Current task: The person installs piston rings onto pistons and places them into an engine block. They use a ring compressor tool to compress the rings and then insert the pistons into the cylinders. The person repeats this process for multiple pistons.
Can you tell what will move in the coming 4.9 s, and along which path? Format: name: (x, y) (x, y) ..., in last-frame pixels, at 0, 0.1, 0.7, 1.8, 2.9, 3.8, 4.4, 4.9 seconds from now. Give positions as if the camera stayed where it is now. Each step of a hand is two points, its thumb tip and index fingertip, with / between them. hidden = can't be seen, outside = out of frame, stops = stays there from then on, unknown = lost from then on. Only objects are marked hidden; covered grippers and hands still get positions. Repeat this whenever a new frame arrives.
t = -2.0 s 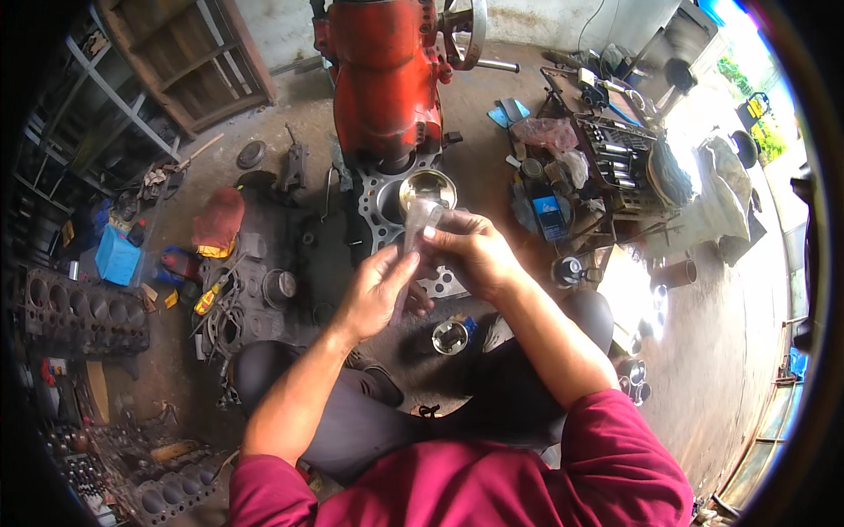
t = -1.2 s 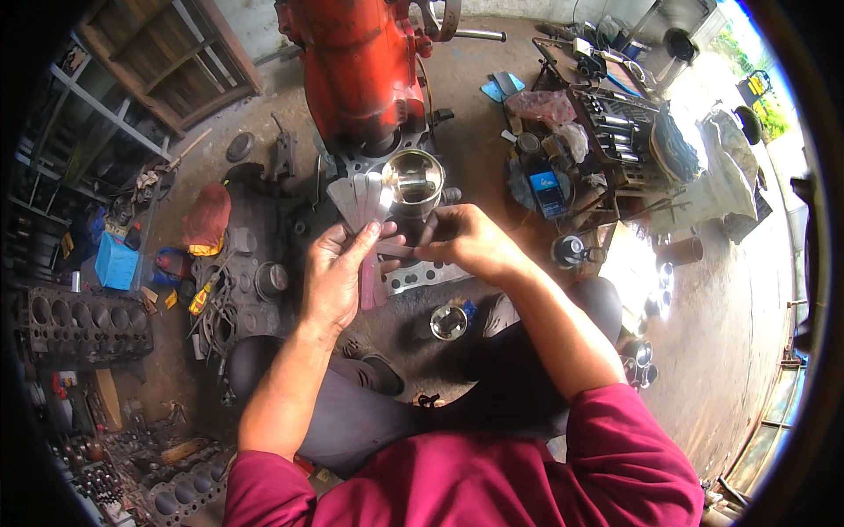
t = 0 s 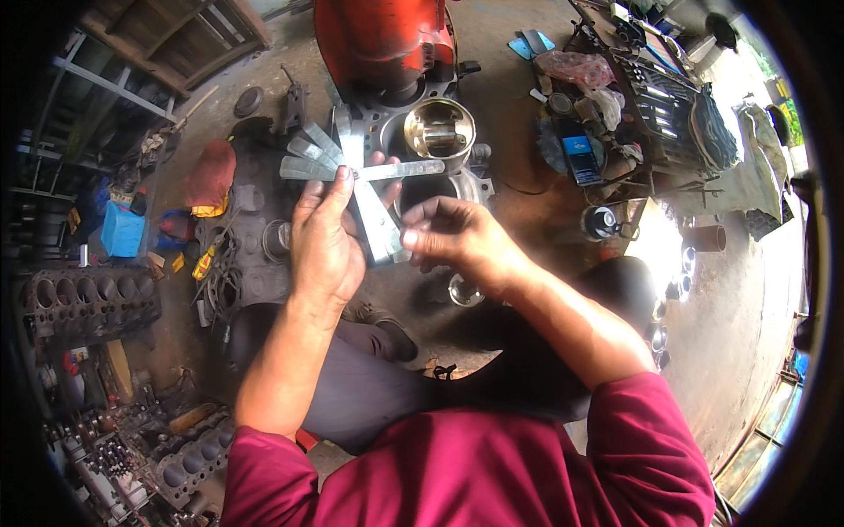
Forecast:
metal feeler gauge set: (353, 175) (354, 175) (397, 204) (412, 223) (390, 209) (338, 162) (365, 159) (385, 140)
metal piston: (439, 133) (439, 133) (439, 133) (439, 133) (439, 133) (442, 140) (434, 134) (398, 121)
left hand: (341, 169)/(364, 159) (343, 171)/(364, 160) (390, 196)/(407, 185) (411, 223)/(429, 212) (419, 224)/(415, 214) (357, 175)/(349, 175) (394, 170)/(381, 173) (395, 166)/(384, 166)
right hand: (405, 237)/(408, 227) (402, 251)/(406, 242) (449, 181)/(435, 192) (444, 181)/(443, 191) (439, 214)/(438, 216) (450, 173)/(454, 162) (434, 145)/(448, 155) (394, 123)/(401, 129)

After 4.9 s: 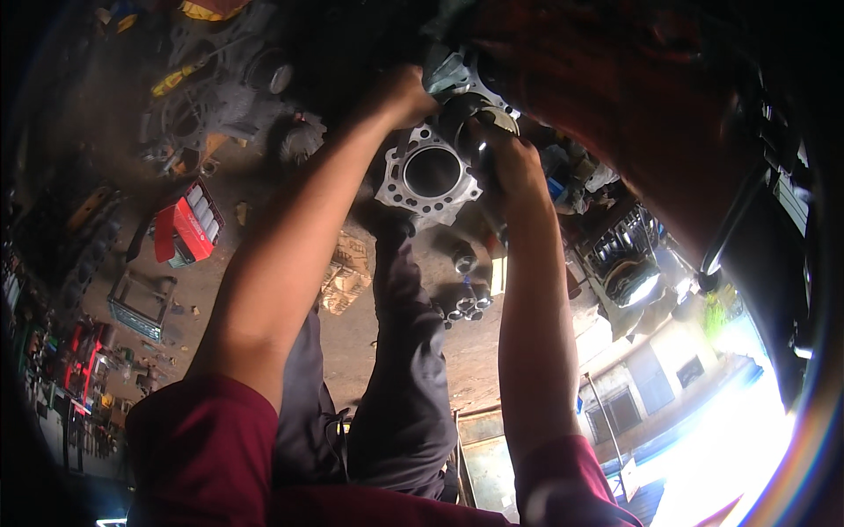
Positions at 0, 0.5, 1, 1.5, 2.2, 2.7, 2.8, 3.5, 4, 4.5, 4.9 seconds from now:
metal feeler gauge set: (446, 75) (451, 77) (449, 80) (414, 81) (453, 78) (454, 79) (453, 81) (451, 83) (447, 75) (333, 234) (380, 249)
metal piston: (480, 126) (470, 117) (469, 115) (488, 132) (482, 123) (473, 118) (472, 116) (471, 114) (466, 110) (515, 258) (466, 224)
left hand: (433, 109)/(423, 91) (436, 102)/(426, 88) (434, 105)/(424, 91) (435, 112)/(413, 99) (438, 106)/(426, 102) (435, 106)/(425, 99) (436, 105)/(423, 98) (439, 106)/(421, 101) (444, 103)/(421, 82) (355, 245)/(350, 238) (391, 260)/(386, 257)
right hand: (476, 124)/(473, 129) (464, 122)/(460, 118) (451, 116)/(447, 115) (485, 141)/(484, 144) (473, 122)/(470, 129) (459, 116)/(456, 123) (456, 115)/(453, 120) (444, 113)/(447, 116) (442, 91)/(436, 93) (497, 260)/(490, 249) (449, 224)/(446, 217)

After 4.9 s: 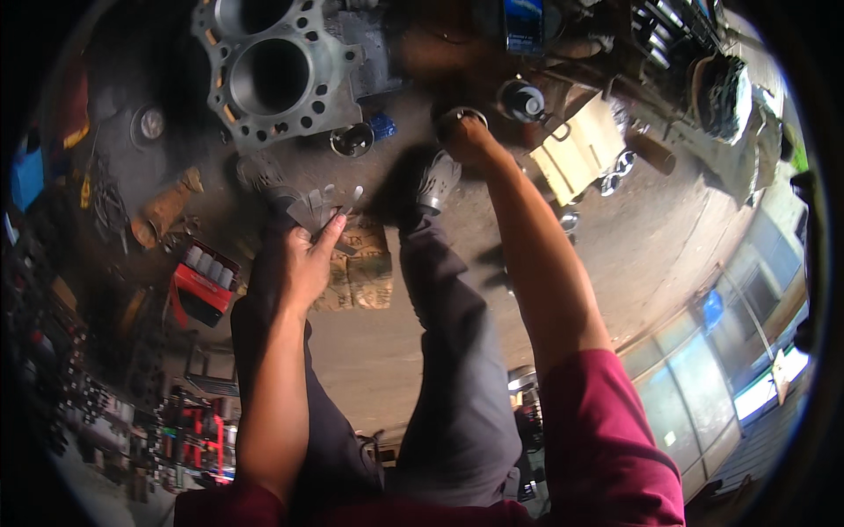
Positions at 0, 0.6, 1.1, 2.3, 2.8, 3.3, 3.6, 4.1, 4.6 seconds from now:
metal feeler gauge set: (320, 211) (343, 186) (376, 183) (393, 213) (283, 160) (173, 50) (194, 14) outside outside
metal piston: (460, 125) (444, 81) (444, 81) (444, 81) (444, 81) hidden hidden hidden hidden
metal piston: (508, 178) (508, 178) (504, 172) (510, 205) (488, 196) (318, 55) (281, 9) outside outside
left hand: (340, 218)/(340, 217) (354, 188)/(349, 186) (390, 190)/(379, 185) (409, 219)/(401, 212) (319, 172)/(313, 163) (199, 51)/(203, 54) (225, 23)/(220, 24) (264, 11)/(250, 12) (248, 12)/(238, 16)
right hand: (449, 139)/(444, 135) (450, 149)/(456, 148) (491, 164)/(485, 168) (528, 221)/(513, 216) (544, 215)/(515, 220) (341, 46)/(354, 60) (283, 1)/(307, 10) outside outside/(250, 3)

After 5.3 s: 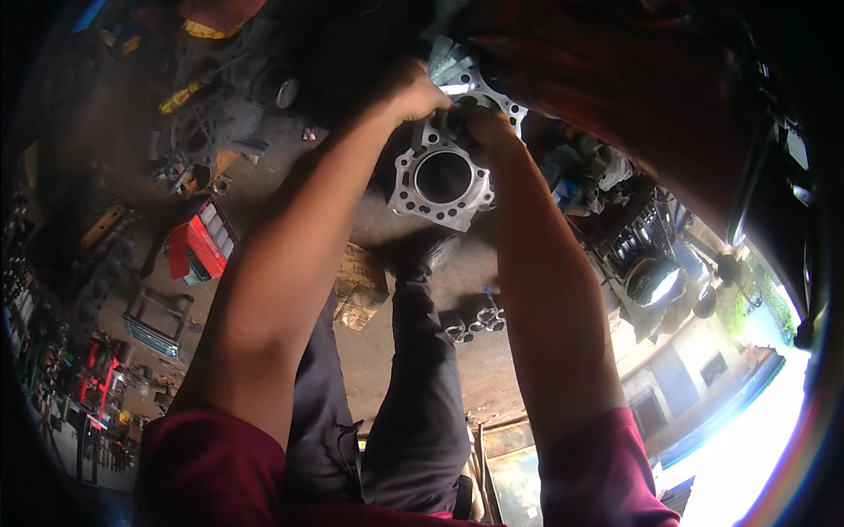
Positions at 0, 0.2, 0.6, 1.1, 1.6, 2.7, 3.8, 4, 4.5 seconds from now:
metal feeler gauge set: (450, 69) (433, 68) (425, 72) (453, 79) (463, 80) (457, 80) (438, 317) (430, 309) (424, 306)
metal piston: (472, 113) (476, 121) (512, 149) (489, 131) (477, 122) (473, 115) (514, 173) (494, 160) (490, 161)
left hand: (450, 108)/(437, 92) (456, 121)/(442, 95) (441, 107)/(418, 101) (451, 104)/(431, 105) (448, 110)/(432, 107) (455, 107)/(433, 100) (442, 324)/(435, 323) (438, 317)/(428, 315) (430, 316)/(421, 315)
right hand: (456, 107)/(452, 114) (467, 110)/(463, 117) (511, 140)/(504, 146) (486, 123)/(481, 134) (467, 114)/(463, 120) (450, 101)/(448, 103) (501, 173)/(498, 165) (479, 157)/(479, 156) (471, 161)/(470, 169)

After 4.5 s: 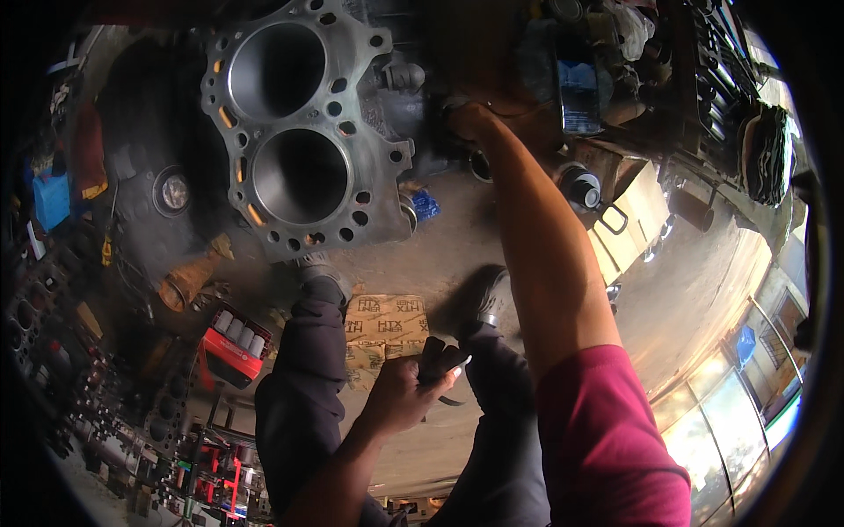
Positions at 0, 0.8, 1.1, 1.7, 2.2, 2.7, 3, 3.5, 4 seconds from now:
metal feeler gauge set: (443, 361) (425, 367) (432, 366) (438, 365) (441, 388) (359, 362) (270, 341) (103, 235) (110, 132)
metal piston: (460, 111) (478, 79) stops
metal piston: hidden (623, 266) (623, 266) (621, 269) (618, 348) (566, 396) (524, 417) (327, 465) (68, 312)
left hand: (454, 375)/(446, 373) (438, 374)/(432, 373) (446, 374)/(438, 372) (450, 373)/(440, 372) (455, 396)/(444, 392) (393, 379)/(381, 361) (300, 357)/(300, 354) (121, 241)/(106, 237) (105, 147)/(102, 143)
right hand: (449, 127)/(454, 137) (501, 285)/(505, 279) (602, 278)/(600, 281) (618, 271)/(610, 270) (620, 357)/(612, 357) (566, 388)/(549, 390) (542, 394)/(529, 390) (423, 431)/(435, 451) (152, 334)/(148, 331)

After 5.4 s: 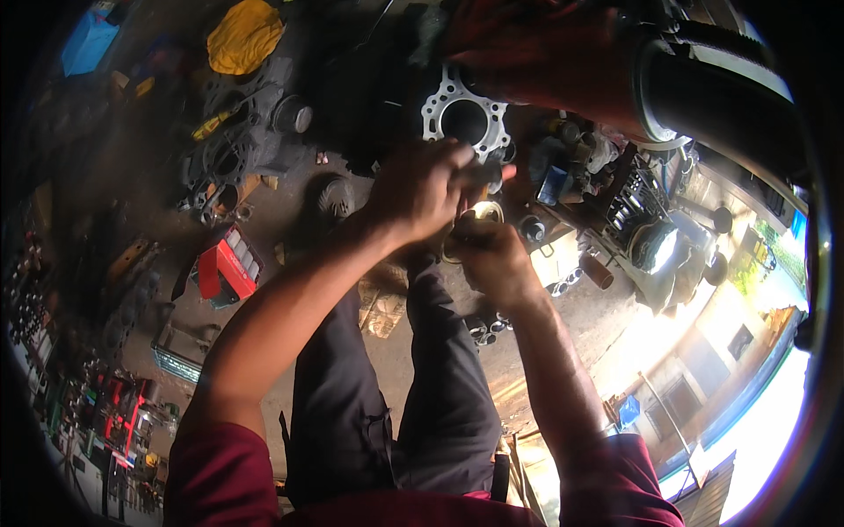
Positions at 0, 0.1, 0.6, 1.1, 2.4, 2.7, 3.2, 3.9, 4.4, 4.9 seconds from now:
metal feeler gauge set: (480, 174) (477, 186) (459, 252) hidden hidden (445, 256) (283, 265) (432, 199) (305, 127) (188, 75)
metal piston: (475, 229) (462, 235) (476, 269) (454, 258) (406, 276) (410, 257) (419, 222) (413, 262) (428, 262) (481, 247)
red cloth rag: (455, 178) (461, 156) (461, 206) (472, 178) (454, 237) (426, 216) (330, 231) (421, 222) (419, 206) (207, 55)
left hand: (465, 180)/(459, 170) (450, 160)/(445, 152) (469, 244)/(462, 229) (460, 177)/(462, 163) (465, 224)/(463, 217) (433, 249)/(437, 231) (319, 261)/(317, 241) (437, 213)/(430, 194) (384, 196)/(404, 189) (204, 66)/(212, 69)
right hand: (453, 247)/(448, 252) (463, 247)/(456, 254) (462, 249)/(458, 246) (461, 274)/(458, 272) (428, 309)/(426, 305) (421, 274)/(412, 259) (436, 271)/(434, 272) (428, 290)/(425, 284) (433, 293)/(427, 289) (476, 274)/(473, 272)

